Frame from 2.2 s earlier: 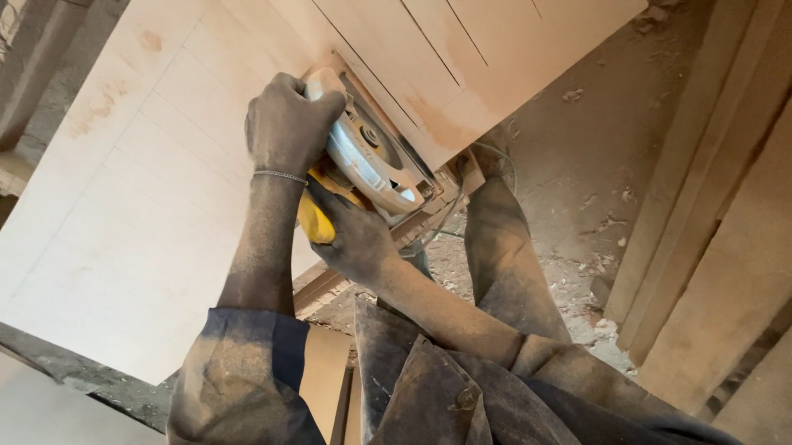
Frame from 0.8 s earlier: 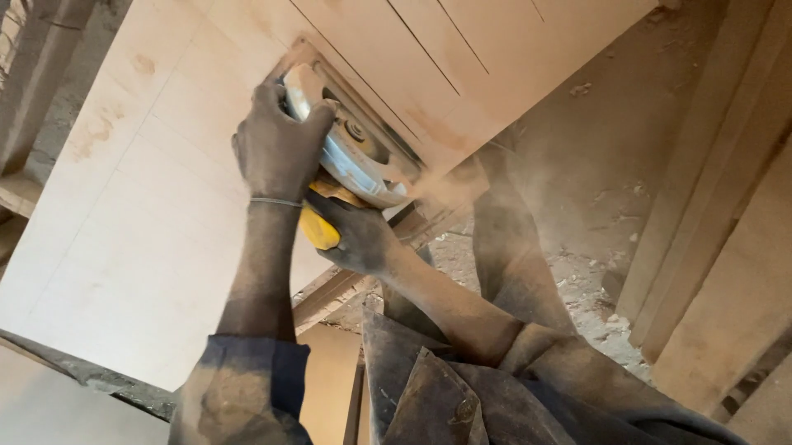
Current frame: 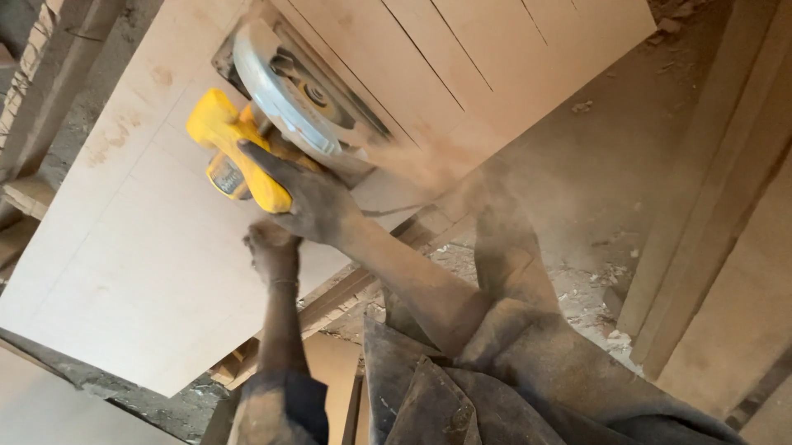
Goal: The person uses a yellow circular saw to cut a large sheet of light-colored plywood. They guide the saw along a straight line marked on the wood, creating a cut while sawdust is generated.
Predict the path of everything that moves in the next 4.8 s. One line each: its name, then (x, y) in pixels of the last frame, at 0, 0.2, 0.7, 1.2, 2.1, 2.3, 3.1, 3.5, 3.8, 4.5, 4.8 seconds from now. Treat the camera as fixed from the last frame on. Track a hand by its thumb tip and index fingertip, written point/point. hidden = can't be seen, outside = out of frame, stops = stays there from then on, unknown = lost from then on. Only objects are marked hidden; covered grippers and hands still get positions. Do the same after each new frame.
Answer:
yellow circular saw: (287, 111) (268, 102) (257, 90) (266, 88) (368, 242) (363, 238) (358, 235) (361, 230) (360, 225) (352, 213) (352, 206)
saw power cord: (402, 209) (389, 205) (401, 204) (405, 204) (483, 259) (479, 253) stops
left hand: (304, 231)/(253, 227) (315, 236)/(254, 225) (195, 90)/(118, 59) (243, 25)/(212, 40) (357, 193)/(325, 186) (355, 195)/(325, 183) (347, 191)/(317, 178) (347, 186)/(319, 176) (347, 183)/(318, 171) (347, 180)/(313, 168) (354, 177)/(313, 162)
right hand: (262, 212)/(240, 147) (237, 197)/(213, 132) (242, 176)/(213, 105) (223, 172)/(219, 127) (318, 311)/(323, 270) (314, 311)/(312, 264) (312, 310)/(309, 264) (314, 307)/(314, 268) (315, 299)/(315, 267) (316, 295)/(320, 268) (320, 287)/(319, 256)

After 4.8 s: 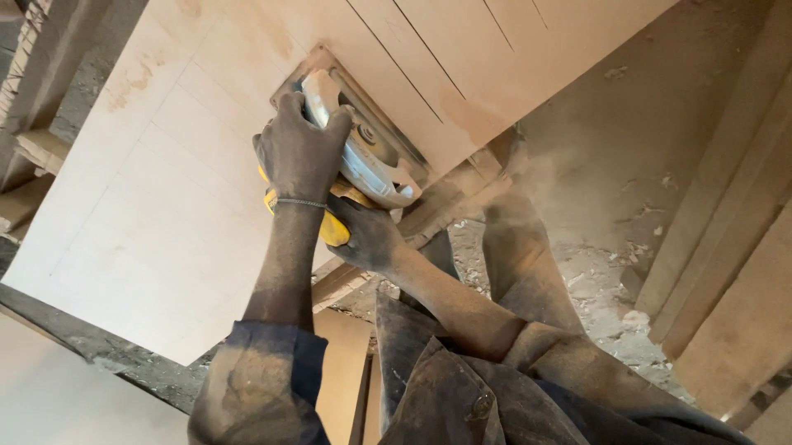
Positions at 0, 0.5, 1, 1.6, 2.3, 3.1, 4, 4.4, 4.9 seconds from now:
yellow circular saw: (349, 148) (328, 142) (301, 128) (256, 101) (228, 80) (234, 83) (380, 210) (374, 195) (374, 191)
left hand: (351, 113)/(310, 100) (203, 186)/(213, 191) (318, 246)/(267, 217) (330, 245)/(264, 218) (332, 245)/(262, 219) (130, 153)/(130, 140) (375, 153)/(353, 160) (357, 147)/(338, 148) (356, 142)/(336, 142)
right hand: (318, 234)/(316, 202) (314, 237)/(301, 183) (277, 225)/(263, 169) (245, 201)/(223, 138) (189, 159)/(193, 95) (225, 157)/(186, 84) (327, 276)/(330, 213) (322, 263)/(321, 212) (324, 261)/(323, 208)

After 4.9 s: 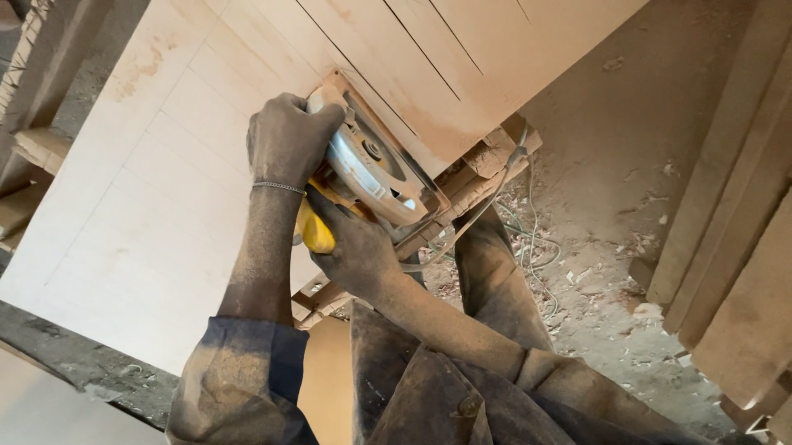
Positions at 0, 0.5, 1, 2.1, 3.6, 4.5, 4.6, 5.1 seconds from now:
yellow circular saw: (360, 171) (358, 165) (356, 160) (347, 145) (231, 81) (261, 88) (290, 122) (347, 240)
left hand: (340, 118)/(320, 122) (339, 118)/(315, 117) (335, 106)/(313, 110) (349, 105)/(308, 99) (322, 241)/(264, 222) (236, 28)/(204, 40) (263, 53)/(238, 64) (338, 184)/(307, 181)
right hand: (311, 246)/(308, 190) (308, 246)/(306, 191) (317, 248)/(313, 195) (326, 238)/(313, 190) (216, 171)/(194, 112) (222, 173)/(218, 124) (235, 198)/(240, 139) (294, 313)/(293, 254)

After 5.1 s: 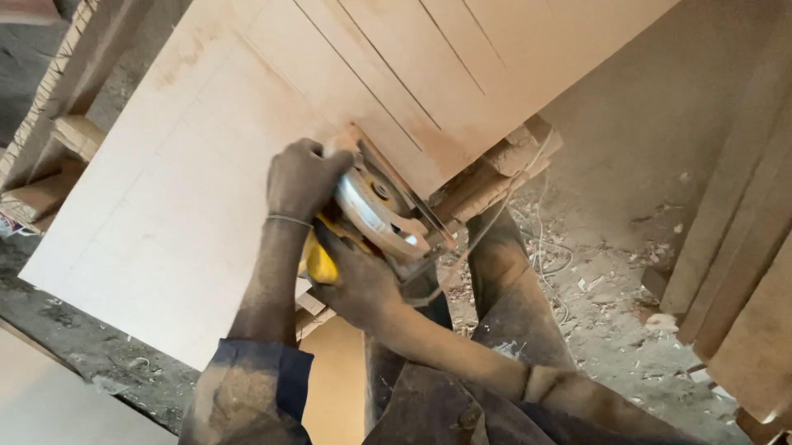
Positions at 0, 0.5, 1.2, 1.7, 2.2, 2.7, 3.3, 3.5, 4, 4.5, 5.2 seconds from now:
yellow circular saw: (365, 216) (357, 205) (356, 199) (355, 194) (350, 182) (350, 172) (338, 165) (324, 159) (282, 147) (265, 130) (287, 127)
left hand: (359, 161)/(329, 160) (343, 154)/(324, 159) (344, 152)/(319, 145) (343, 148)/(317, 140) (340, 137)/(317, 118) (345, 137)/(318, 137) (333, 129)/(303, 126) (323, 122)/(289, 115) (167, 181)/(171, 177) (218, 220)/(202, 224) (263, 76)/(240, 79)
right hand: (311, 283)/(313, 227) (308, 273)/(308, 221) (305, 268)/(307, 222) (306, 267)/(309, 224) (314, 263)/(315, 226) (315, 255)/(318, 224) (304, 254)/(307, 221) (293, 247)/(293, 212) (271, 234)/(254, 177) (247, 213)/(231, 159) (260, 197)/(249, 152)

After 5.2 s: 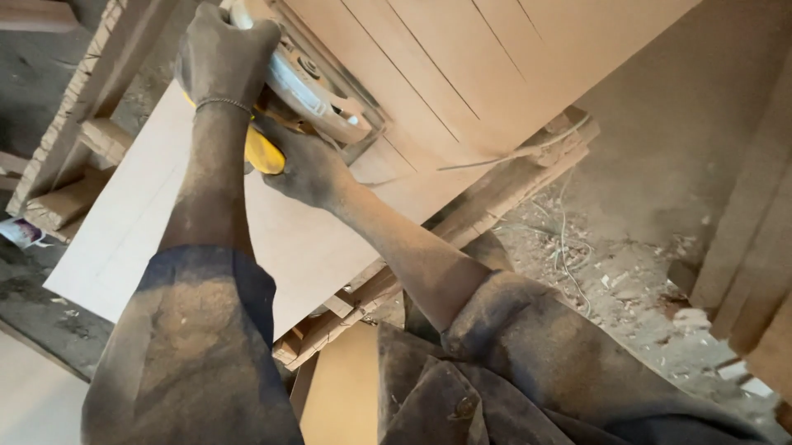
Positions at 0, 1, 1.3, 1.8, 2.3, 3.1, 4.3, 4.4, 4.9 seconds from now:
yellow circular saw: (290, 91) (294, 92) (294, 94) (294, 106) (299, 115) (303, 118) (303, 107) (301, 105) (301, 100)
saw power cord: (476, 163) (476, 163) (476, 163) (476, 163) (481, 177) (456, 150) (487, 243) stops
left hand: (263, 33)/(239, 39) (261, 27)/(228, 39) (260, 31)/(228, 36) (263, 43)/(238, 45) (264, 49)/(241, 46) (268, 50)/(244, 51) (265, 42)/(245, 46) (265, 41)/(244, 45) (267, 36)/(245, 45)
right hand: (265, 167)/(251, 120) (260, 162)/(245, 114) (255, 167)/(246, 126) (252, 201)/(247, 129) (527, 179)/(519, 153) (495, 162)/(496, 167) (282, 181)/(270, 149) (280, 182)/(269, 149) (261, 188)/(263, 135)

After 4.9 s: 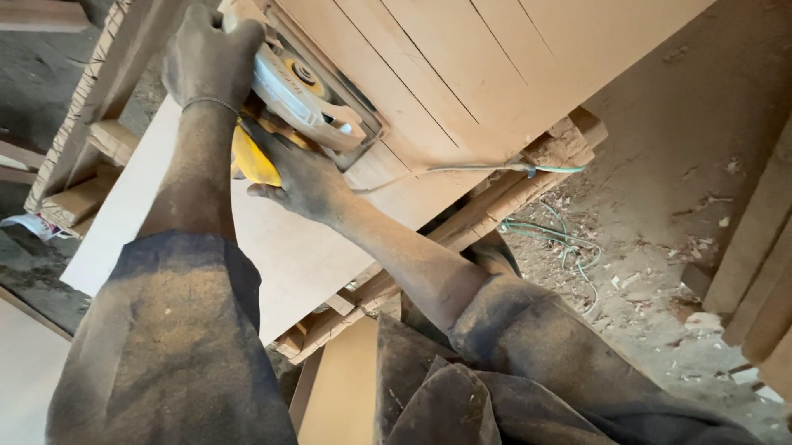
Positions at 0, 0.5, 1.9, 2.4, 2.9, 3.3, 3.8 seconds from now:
yellow circular saw: (287, 99) (289, 100) (364, 193) (354, 223) (354, 207) stops
left hand: (250, 33)/(229, 42) (253, 32)/(234, 35) (358, 132)/(329, 132) (336, 170)/(317, 178) (329, 155)/(313, 171) stops
right hand: (246, 189)/(249, 134) (254, 173)/(247, 124) (308, 264)/(321, 208) (311, 294)/(309, 236) (300, 272)/(313, 223) (299, 272)/(311, 220) (297, 267)/(312, 213)

